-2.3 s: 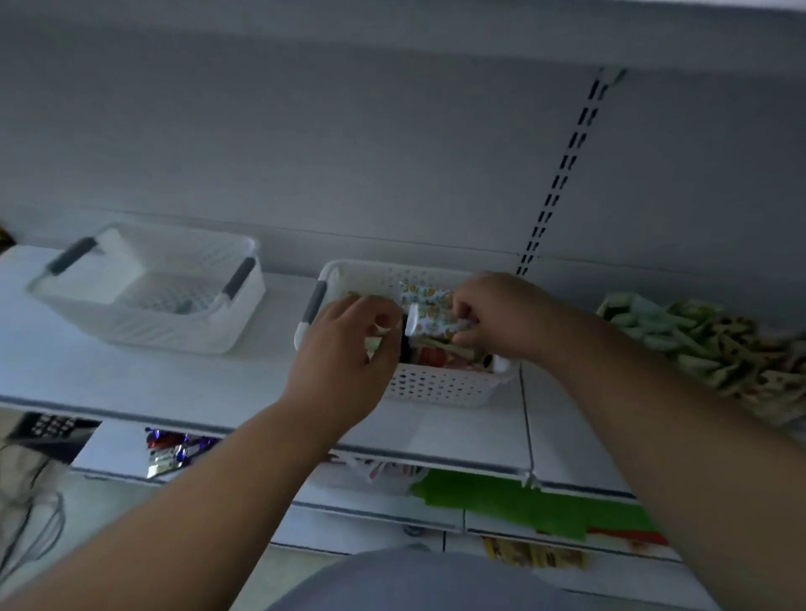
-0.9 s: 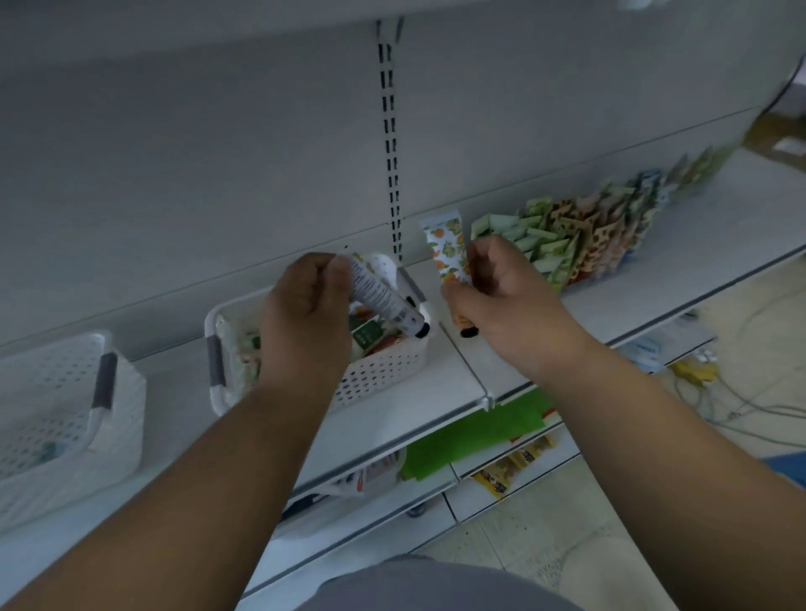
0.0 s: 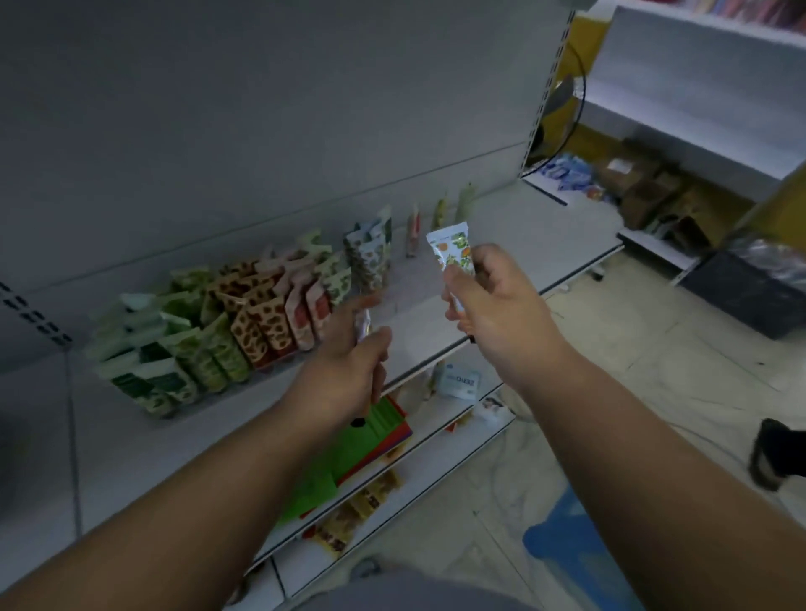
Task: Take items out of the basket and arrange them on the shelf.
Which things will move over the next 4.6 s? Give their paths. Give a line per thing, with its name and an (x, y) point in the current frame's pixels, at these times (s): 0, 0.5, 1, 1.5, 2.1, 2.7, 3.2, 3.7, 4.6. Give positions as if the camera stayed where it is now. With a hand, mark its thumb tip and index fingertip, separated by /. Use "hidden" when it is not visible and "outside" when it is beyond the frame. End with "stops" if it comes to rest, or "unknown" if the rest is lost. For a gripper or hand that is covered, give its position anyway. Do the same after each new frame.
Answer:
light blue fruit-print tube: (455, 262) (410, 237) (391, 249) stops
light blue fruit-print tube: (364, 338) (372, 305) (376, 303) (396, 278) (388, 278) stops
left hand: (385, 327)/(383, 303) (384, 294)/(377, 305) (390, 304)/(387, 296) (407, 287)/(405, 281) (403, 325)/(378, 313) (308, 398)/(274, 393) outside outside outside
right hand: (446, 264)/(446, 273) (407, 235)/(419, 233) (391, 249)/(412, 244) (399, 260)/(402, 260) (383, 261)/(389, 259) (277, 323)/(259, 295) outside outside outside

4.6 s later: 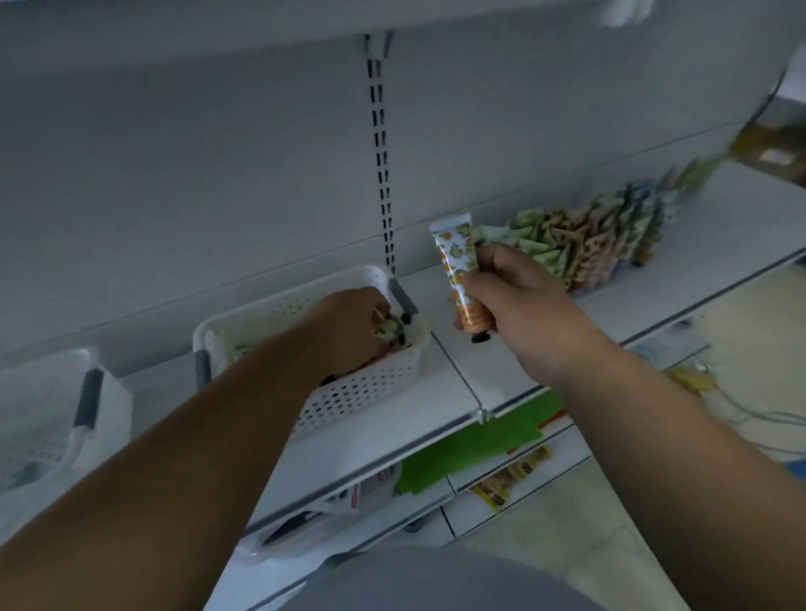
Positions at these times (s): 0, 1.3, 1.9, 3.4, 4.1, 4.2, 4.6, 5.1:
light blue fruit-print tube: (461, 276) (792, 196) (678, 225) stops
pale green tube with dark green label: (388, 330) (716, 285) (710, 259) (683, 183) hidden hidden hidden hidden
left hand: (391, 337)/(388, 311) (706, 268)/(681, 272) (711, 271)/(697, 273) (718, 244)/(694, 235) (613, 417)/(590, 404) (578, 449)/(550, 435) (425, 404)/(392, 390) (253, 354)/(265, 341)
right hand: (461, 275)/(454, 274) (779, 202)/(788, 184) (678, 230)/(662, 215) (685, 179)/(671, 162) (663, 312)/(627, 283) (621, 346)/(582, 315) (408, 320)/(396, 304) (334, 349)/(349, 344)

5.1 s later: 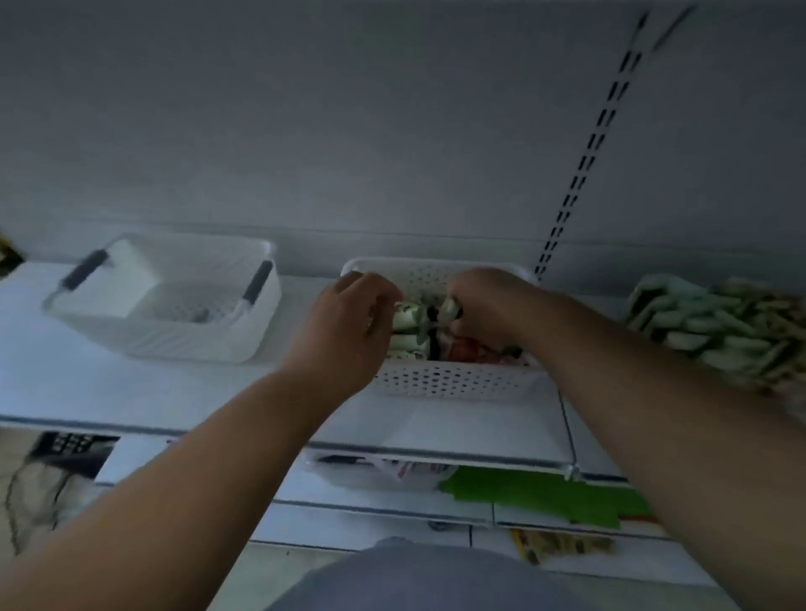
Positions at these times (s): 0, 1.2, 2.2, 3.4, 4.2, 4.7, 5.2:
pale green tube with dark green label: (447, 311) outside outside outside hidden hidden hidden
pale green tube with dark green label: (403, 317) (789, 436) outside outside hidden hidden hidden
left hand: (385, 304)/(399, 298) (763, 479)/(782, 456) outside outside outside (707, 551)/(677, 511) (471, 430)/(447, 395)
right hand: (450, 332)/(465, 334) outside outside outside outside outside (483, 335)/(474, 320)

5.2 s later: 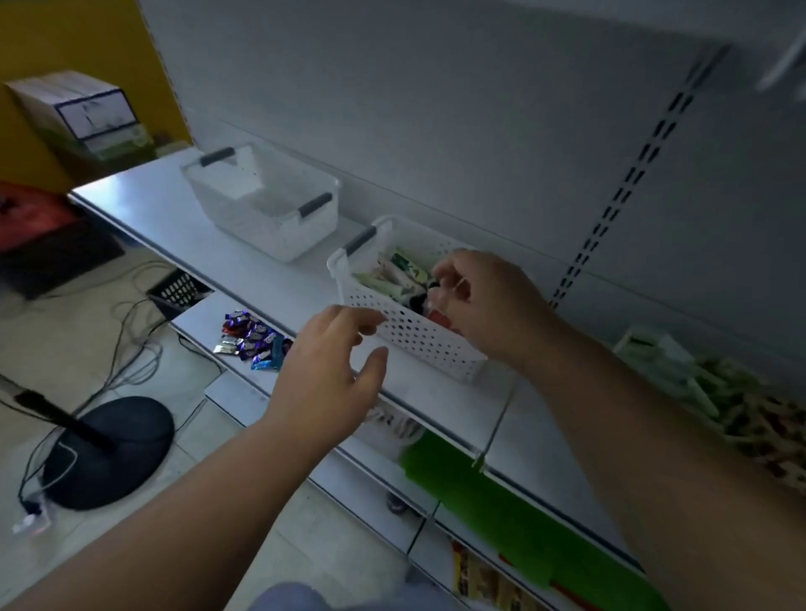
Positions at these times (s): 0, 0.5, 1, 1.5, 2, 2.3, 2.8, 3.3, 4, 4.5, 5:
pale green tube with dark green label: hidden (369, 268) (398, 208) (429, 213) (478, 245) outside outside outside outside stops
pale green tube with dark green label: hidden hidden hidden hidden (440, 255) (642, 450) outside outside outside outside outside
left hand: (384, 348)/(382, 317) (350, 245)/(363, 230) (425, 239)/(436, 230) (395, 297)/(408, 301) (435, 262)/(457, 227) (626, 436)/(640, 391) outside outside outside outside outside
right hand: (432, 286)/(434, 275) (403, 281)/(403, 282) (434, 261)/(431, 245) (434, 261)/(450, 251) (487, 284)/(509, 281) (803, 543)/(796, 532) outside outside outside outside outside

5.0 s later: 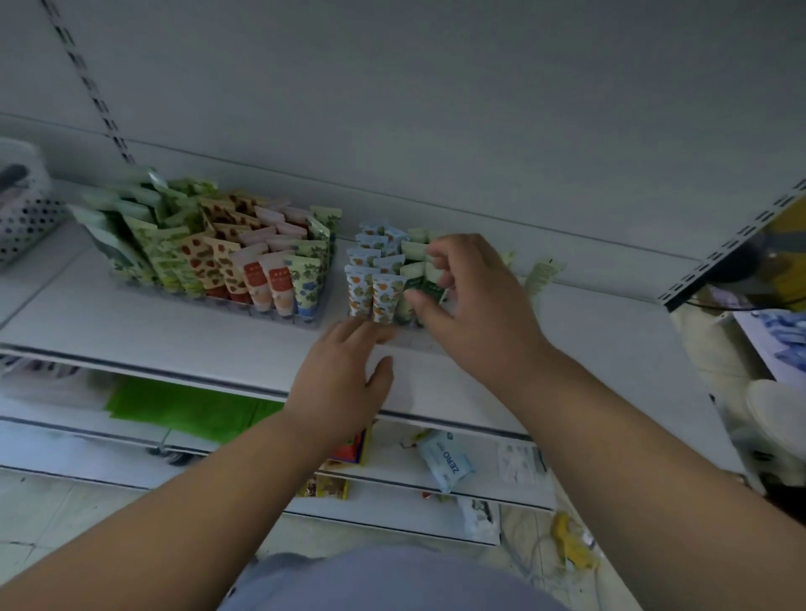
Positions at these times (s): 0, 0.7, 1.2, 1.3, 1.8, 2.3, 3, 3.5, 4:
pale green tube with dark green label: hidden hidden outside outside outside outside outside outside (302, 322)
pink tube with red label: hidden hidden hidden hidden hidden hidden hidden outside (202, 304)
left hand: (388, 359)/(391, 334) outside outside outside outside outside outside outside (209, 313)/(214, 323)
right hand: (412, 291)/(429, 252) outside outside outside outside outside outside outside (305, 316)/(299, 310)

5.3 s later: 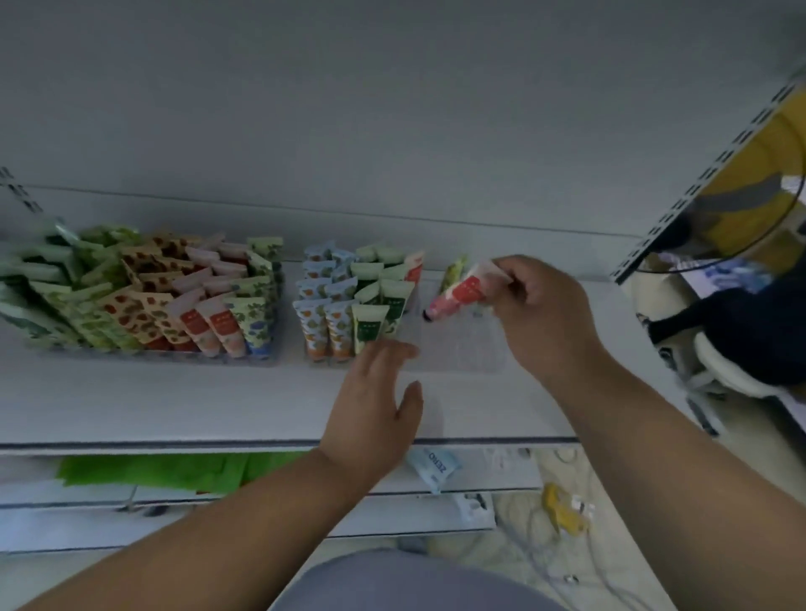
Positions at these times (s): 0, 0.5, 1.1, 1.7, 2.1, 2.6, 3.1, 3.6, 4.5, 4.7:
pink tube with red label: (465, 291) (439, 283) hidden hidden hidden hidden hidden hidden (389, 292) (389, 292)
pink tube with red label: hidden hidden hidden hidden outside outside outside outside (232, 474) (355, 404)
pink tube with red label: hidden hidden hidden hidden outside outside outside outside (48, 466) (221, 386)
left hand: (411, 381)/(410, 354) (434, 381)/(422, 349) (339, 403)/(333, 377) outside outside outside outside outside (97, 425)/(123, 441) (252, 369)/(250, 385)
right hand: (482, 278)/(476, 283) (444, 264)/(449, 266) (351, 318)/(361, 292) outside outside outside outside outside (204, 472)/(226, 442) (330, 404)/(353, 368)

